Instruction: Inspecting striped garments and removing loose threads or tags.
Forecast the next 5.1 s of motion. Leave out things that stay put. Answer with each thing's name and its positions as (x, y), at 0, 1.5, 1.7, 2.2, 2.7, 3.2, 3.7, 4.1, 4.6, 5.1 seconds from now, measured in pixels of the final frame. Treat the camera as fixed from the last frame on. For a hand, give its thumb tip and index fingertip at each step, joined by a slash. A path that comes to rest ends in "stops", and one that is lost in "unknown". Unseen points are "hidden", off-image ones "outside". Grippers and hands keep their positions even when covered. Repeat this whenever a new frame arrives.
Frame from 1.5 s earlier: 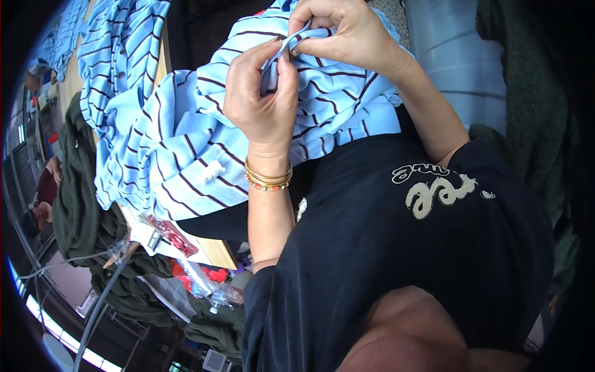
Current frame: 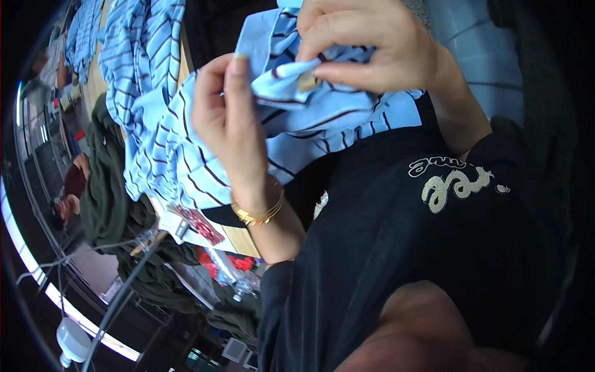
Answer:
light blue striped buttoned garment: (297, 102) (284, 134) (283, 135) (279, 138) (287, 142) (297, 133) (302, 127) (301, 129) (298, 130) (295, 133)
left hand: (238, 58)/(246, 59) (242, 108)/(247, 94) (244, 106)/(249, 92) (239, 109)/(247, 95) (261, 108)/(259, 95) (276, 105)/(262, 94) (280, 104)/(263, 96) (277, 105)/(261, 100) (265, 107)/(251, 106) (259, 109)/(247, 108)
right hand: (321, 70)/(323, 57) (301, 106)/(276, 104) (300, 105)/(271, 94) (287, 100)/(263, 106) (284, 88)/(257, 98) (289, 92)/(261, 92) (294, 89)/(274, 78) (292, 95)/(275, 83) (286, 95)/(276, 80) (282, 108)/(272, 90)

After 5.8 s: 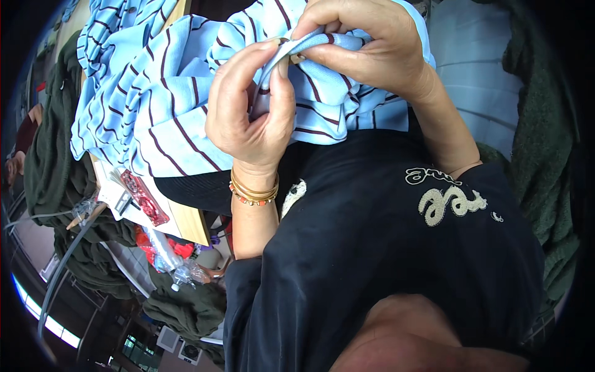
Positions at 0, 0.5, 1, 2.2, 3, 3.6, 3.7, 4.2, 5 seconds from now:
light blue striped buttoned garment: (311, 98) (311, 98) (306, 97) (314, 84) (315, 84) (317, 90) (317, 91) (323, 90) (327, 93)
left hand: (280, 65)/(264, 45) (275, 68)/(263, 56) (269, 62)/(256, 51) (281, 18)/(287, 24) (291, 30)/(296, 24) (315, 49)/(306, 33) (315, 50)/(303, 32) (314, 49)/(300, 30) (314, 55)/(306, 39)
right hand: (310, 51)/(305, 31) (305, 57)/(303, 43) (299, 47)/(301, 32) (347, 49)/(339, 33) (335, 29)/(332, 24) (331, 32)/(325, 27) (331, 34)/(324, 30) (330, 43)/(318, 19) (331, 52)/(332, 29)

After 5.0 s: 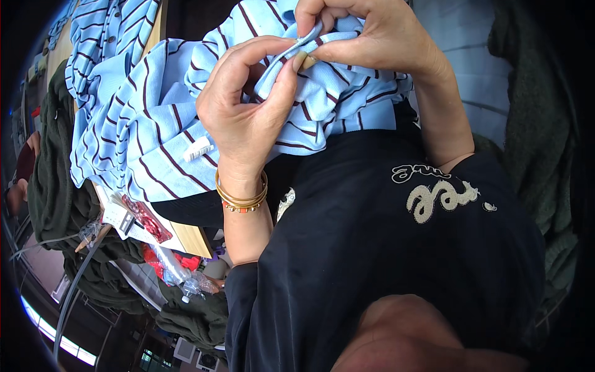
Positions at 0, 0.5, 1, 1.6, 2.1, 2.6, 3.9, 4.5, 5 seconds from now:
light blue striped buttoned garment: (311, 102) (309, 104) (307, 103) (304, 105) (310, 108) (308, 108) (305, 99) (298, 86) (305, 91)
left hand: (294, 62)/(283, 45) (285, 62)/(281, 49) (275, 62)/(272, 46) (284, 65)/(269, 49) (291, 66)/(275, 56) (291, 66)/(271, 61) (276, 56)/(267, 46) (258, 60)/(249, 51) (281, 12)/(263, 16)
right hand: (310, 57)/(308, 31) (307, 53)/(307, 34) (301, 50)/(306, 33) (307, 49)/(303, 32) (301, 53)/(296, 35) (307, 53)/(308, 35) (298, 43)/(299, 33) (337, 38)/outside (327, 42)/(326, 21)

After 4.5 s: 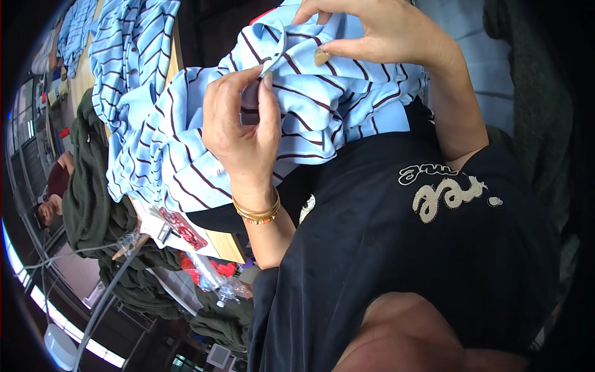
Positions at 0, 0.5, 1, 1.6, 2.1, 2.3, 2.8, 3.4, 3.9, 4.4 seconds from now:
light blue striped buttoned garment: (302, 102) (312, 105) (309, 97) (305, 106) (306, 107) (308, 108) (306, 109) (307, 112) (307, 115) (304, 116)
left hand: (266, 82)/(257, 76) (278, 36)/(266, 40) (254, 46)/(263, 46) (257, 63)/(261, 55) (285, 66)/(266, 59) (293, 71)/(268, 58) (283, 68)/(266, 59) (288, 78)/(275, 68) (287, 84)/(275, 75) (283, 82)/(272, 75)
right hand: (328, 53)/(301, 19) (323, 57)/(319, 38) (311, 50)/(304, 46) (306, 60)/(299, 57) (300, 59)/(276, 45) (305, 61)/(286, 46) (297, 64)/(277, 49) (306, 69)/(297, 53) (299, 85)/(299, 68) (294, 77)/(291, 62)

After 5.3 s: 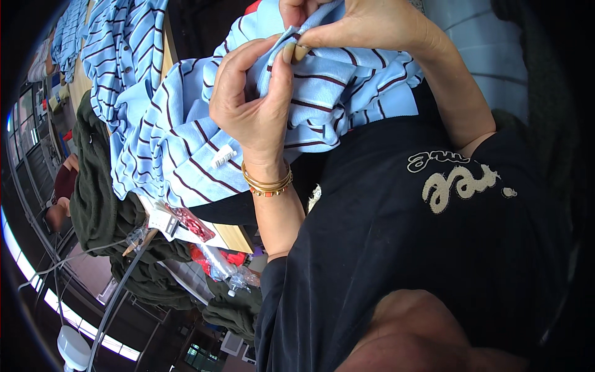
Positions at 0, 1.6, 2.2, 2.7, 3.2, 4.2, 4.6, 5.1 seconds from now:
light blue striped buttoned garment: (316, 93) (311, 99) (311, 103) (184, 101) (195, 139) (180, 163) (172, 165) (165, 171)
light blue striped buttoned garment: hidden hidden hidden (296, 76) (296, 76) (310, 74) (292, 9) (276, 22)
left hand: (286, 54)/(266, 42) (283, 62)/(276, 56) (287, 73)/(285, 64) (77, 180)/(75, 160) (102, 233)/(105, 230) (294, 130)/(262, 133) (293, 114)/(264, 117) (166, 55)/(239, 36)
right hand: (307, 41)/(300, 21) (302, 42)/(280, 36) (296, 52)/(281, 44) (293, 1)/outside outside (295, 66)/(286, 49) unknown

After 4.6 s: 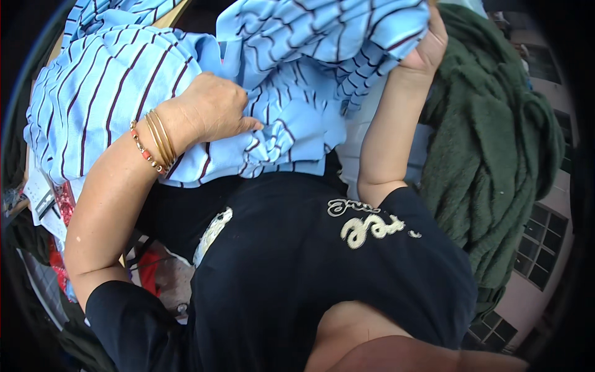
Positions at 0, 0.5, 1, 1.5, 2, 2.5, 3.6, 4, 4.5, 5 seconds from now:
light blue striped buttoned garment: (112, 98) (100, 99) stops
light blue striped buttoned garment: (321, 46) (382, 51) (288, 66) (307, 74) (307, 49) (366, 44) (297, 117) (288, 115) (274, 122) (294, 105)
left hand: (257, 126)/(222, 116) outside/(307, 31) (259, 9)/(284, 9) (277, 19)/(269, 5) (372, 89)/(366, 38) outside (234, 68)/(213, 72) (222, 54)/(215, 60) (221, 76)/(213, 79) (218, 62)/(222, 63)
right hand: (426, 1)/outside (467, 28)/outside (380, 46)/outside (344, 22)/(335, 9) outside unknown

